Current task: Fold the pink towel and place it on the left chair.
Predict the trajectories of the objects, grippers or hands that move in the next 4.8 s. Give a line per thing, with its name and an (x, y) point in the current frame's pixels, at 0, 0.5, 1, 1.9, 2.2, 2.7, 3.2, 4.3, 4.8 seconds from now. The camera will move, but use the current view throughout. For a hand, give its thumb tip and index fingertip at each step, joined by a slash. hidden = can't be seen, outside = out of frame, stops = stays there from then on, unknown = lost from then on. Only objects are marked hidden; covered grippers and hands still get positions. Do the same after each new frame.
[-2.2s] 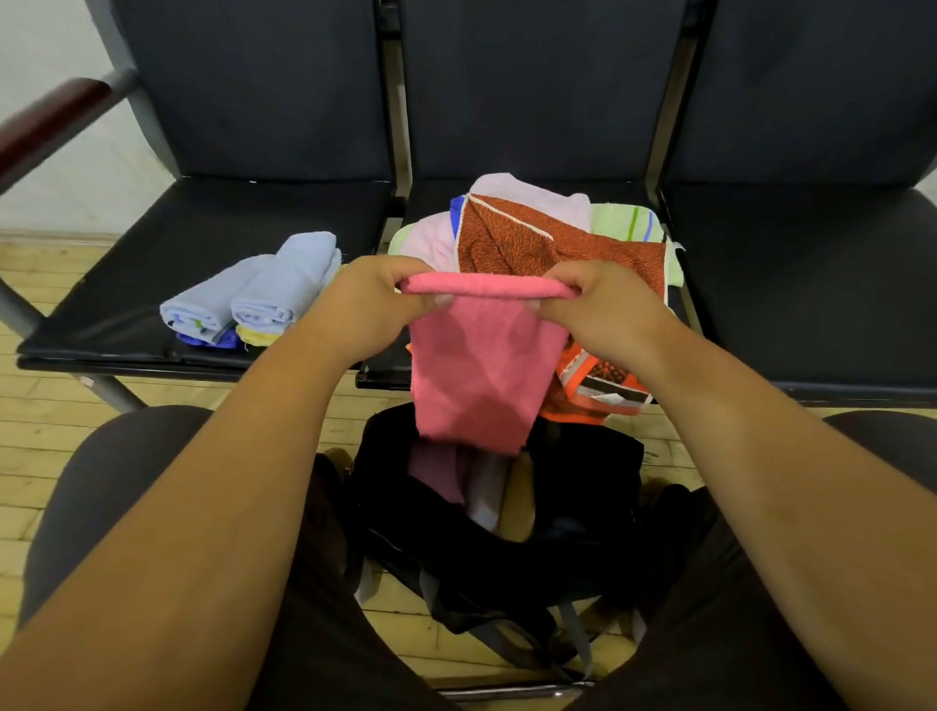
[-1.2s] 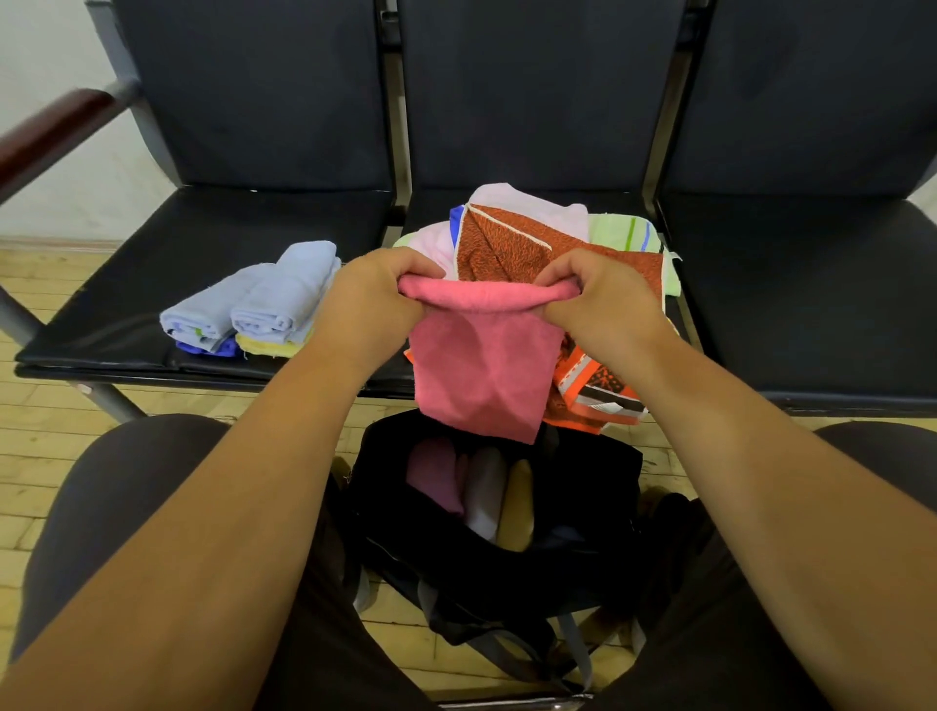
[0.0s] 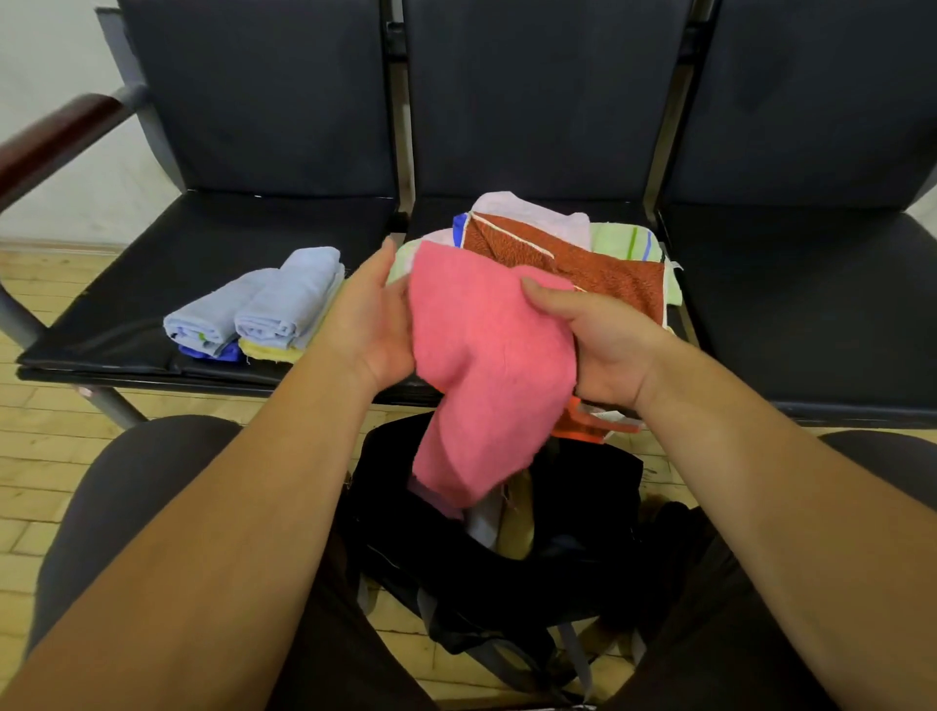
pink towel: (489, 364) (532, 328) (512, 338) (504, 323) (501, 342) (506, 304) (490, 330) (225, 250) (249, 297)
left hand: (399, 244)/(459, 274) (485, 304)/(486, 266) (472, 290)/(467, 249) (438, 247)/(452, 263) (455, 326)/(463, 322) (403, 278)/(436, 269) (443, 326)/(449, 308) (168, 256)/(161, 272) (194, 301)/(177, 311)
right hand: (522, 289)/(500, 295) (575, 272)/(553, 267) (559, 260)/(572, 249) (563, 239)/(547, 258) (545, 326)/(531, 324) (590, 278)/(565, 257) (537, 308)/(524, 297) (246, 204)/(245, 210) (244, 260)/(260, 265)

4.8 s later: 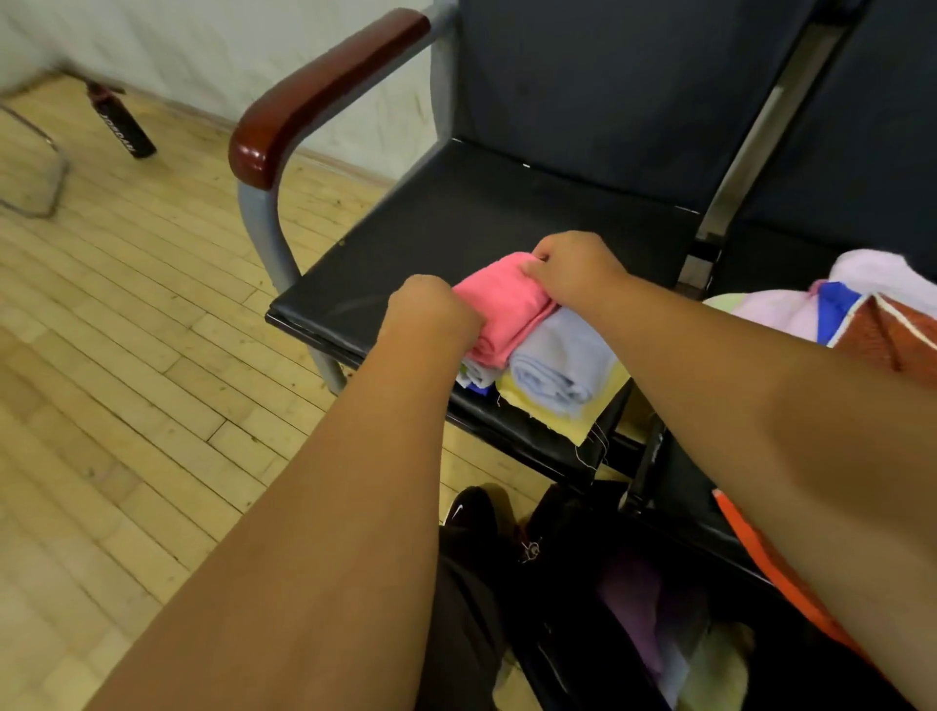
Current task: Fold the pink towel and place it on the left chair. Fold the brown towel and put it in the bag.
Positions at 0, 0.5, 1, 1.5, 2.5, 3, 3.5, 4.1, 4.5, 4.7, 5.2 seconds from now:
brown towel with orange trim: (893, 337) (893, 337) (893, 337) (840, 453) (885, 385) (873, 382) (850, 416) (905, 365) outside outside outside
left hand: (467, 314)/(440, 314) (576, 289)/(561, 304) outside/(929, 502) (848, 653)/(907, 557) outside outside outside outside unknown
right hand: (523, 266)/(534, 273) (637, 254)/(618, 267) outside outside outside outside outside outside unknown

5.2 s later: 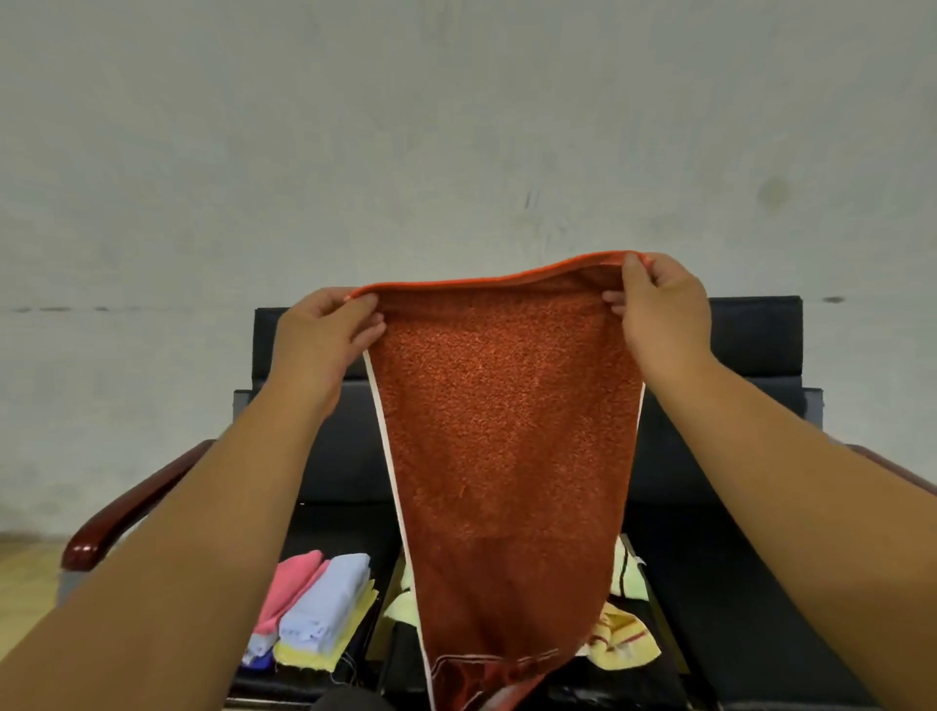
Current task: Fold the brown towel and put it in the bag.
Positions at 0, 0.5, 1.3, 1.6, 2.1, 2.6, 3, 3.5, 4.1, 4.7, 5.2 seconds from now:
brown towel with orange trim: (505, 454) (506, 488) (523, 566) (515, 561) (523, 502) (525, 477) (494, 572) (508, 670) (482, 675) (504, 688) outside
left hand: (370, 302)/(371, 301) (375, 311)/(377, 317) (512, 361)/(520, 381) (507, 373)/(531, 370) (485, 374)/(499, 368) (492, 288)/(510, 299) (442, 405)/(460, 402) (464, 562)/(488, 593) (456, 635)/(472, 604) (479, 654)/(470, 584) (471, 684)/(451, 688)
right hand: (635, 254)/(612, 272) (628, 290)/(620, 326) (517, 358)/(510, 382) (511, 369)/(506, 378) (570, 325)/(557, 312) (603, 301)/(585, 294) (534, 449)/(499, 466) (552, 519)/(521, 534) (515, 596)/(505, 594) (511, 628)/(512, 589) (513, 690)/(538, 694)

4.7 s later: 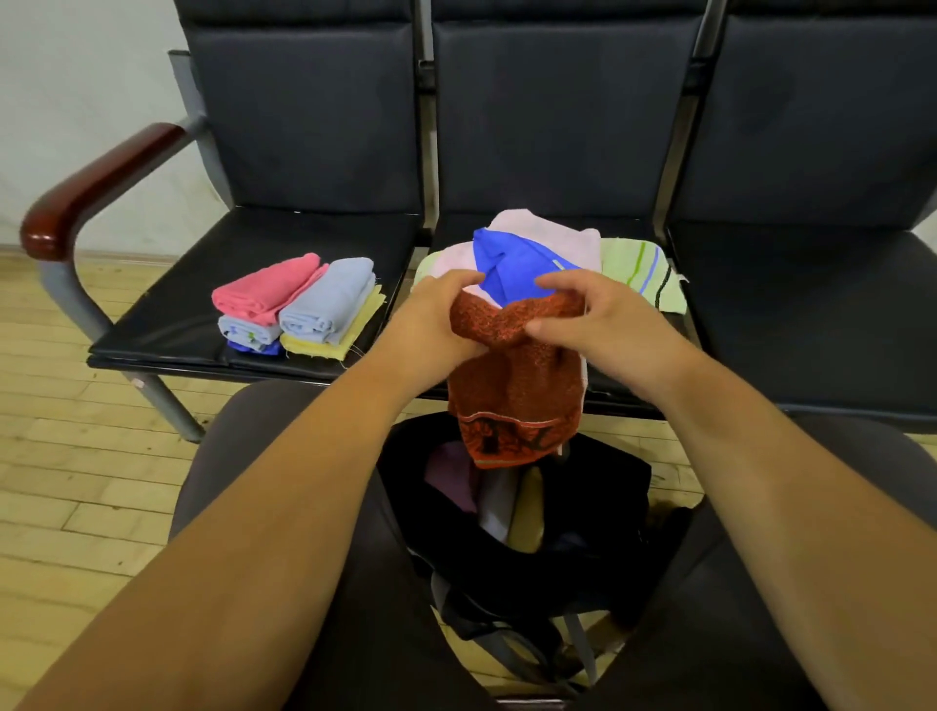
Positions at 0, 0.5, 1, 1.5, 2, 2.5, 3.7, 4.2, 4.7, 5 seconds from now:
brown towel with orange trim: (515, 378) (509, 428) (509, 362) (511, 361) (515, 362) (508, 356) (498, 360) (515, 347) (528, 345) (526, 342)
left hand: (490, 347)/(483, 278) (480, 374)/(457, 376) (468, 309)/(456, 315) (469, 280)/(473, 282) (468, 283)/(470, 269) (465, 303)/(483, 265) (451, 297)/(455, 282) (440, 251)/(458, 262) (486, 293)/(472, 267) (484, 317)/(485, 264)
right hand: (531, 321)/(536, 282) (526, 380)/(554, 386) (543, 314)/(558, 320) (566, 294)/(572, 300) (568, 298)/(575, 303) (562, 311)/(568, 311) (553, 300)/(556, 293) (554, 258)/(518, 298) (566, 286)/(549, 293) (562, 285)/(589, 253)

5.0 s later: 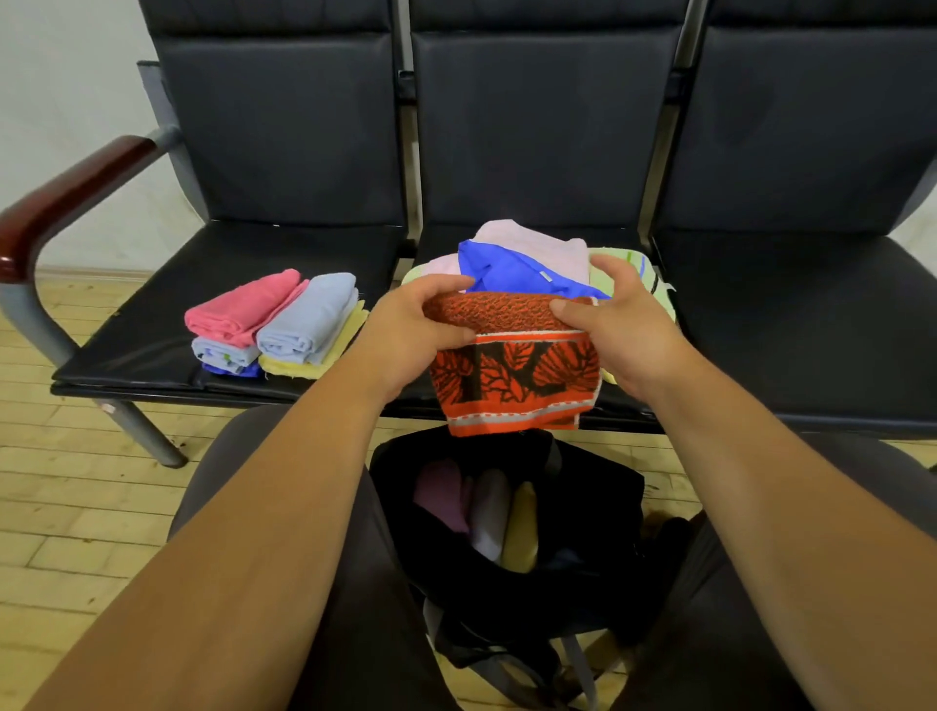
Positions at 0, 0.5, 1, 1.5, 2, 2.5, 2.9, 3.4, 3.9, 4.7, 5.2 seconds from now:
brown towel with orange trim: (515, 362) (499, 345) (510, 347) (513, 317) (502, 336) (452, 353) (368, 315) (314, 288) (314, 304) (313, 329) (305, 338)
left hand: (471, 338)/(471, 282) (466, 332)/(464, 311) (464, 292)/(481, 310) (465, 339)/(475, 296) (429, 295)/(459, 314) (416, 371)/(415, 358) (341, 327)/(326, 328) (292, 298)/(279, 312) (285, 299)/(251, 348) (261, 288)/(278, 342) (210, 284)/(181, 300)
right hand: (550, 303)/(577, 268) (530, 338)/(543, 324) (551, 297)/(531, 312) (561, 339)/(544, 317) (593, 268)/(554, 291) (483, 315)/(468, 316) (394, 294)/(401, 290) (322, 263)/(336, 256) (295, 258)/(312, 264) (263, 293)/(290, 301) (254, 273)/(298, 273)

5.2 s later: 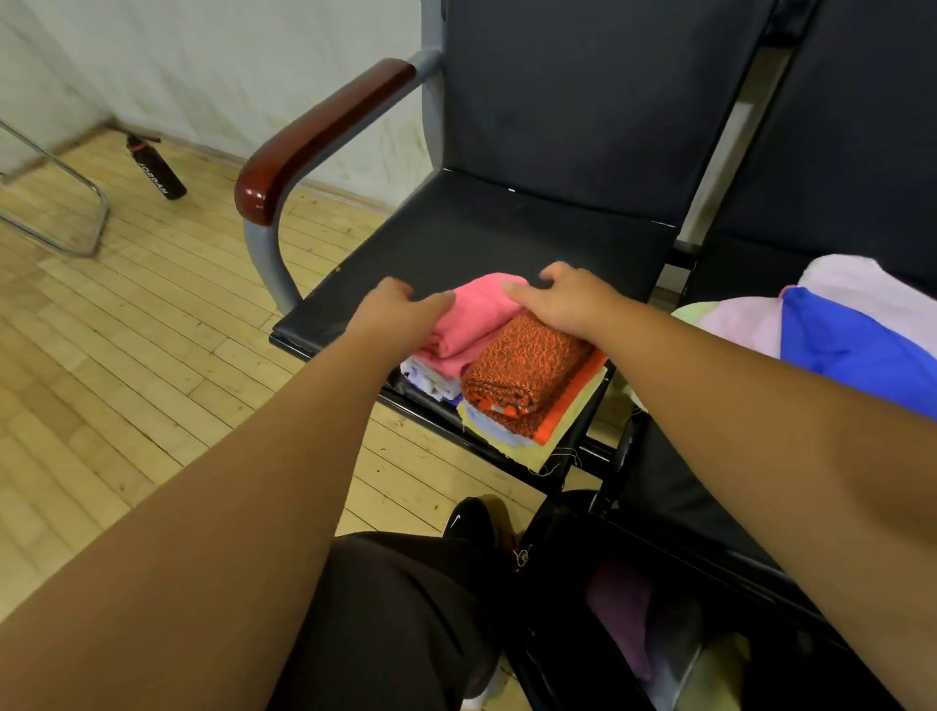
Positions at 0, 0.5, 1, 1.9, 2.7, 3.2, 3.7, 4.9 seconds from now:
pink towel: (471, 317) (479, 321) (473, 347) (490, 489) (723, 710) outside outside (744, 654)
brown towel with orange trim: (530, 374) (542, 363) (544, 381) (593, 509) outside outside outside outside
stack of folded blue and yellow towels: (495, 422) (495, 423) (491, 445) (516, 635) outside outside outside hidden
left hand: (449, 289)/(408, 292) (482, 342)/(452, 350) (475, 386)/(453, 408) (525, 523)/(516, 513) outside outside outside outside/(817, 707)
right hand: (501, 282)/(541, 281) (575, 311)/(611, 344) (557, 351)/(569, 405) (605, 498)/(575, 486) outside outside outside outside

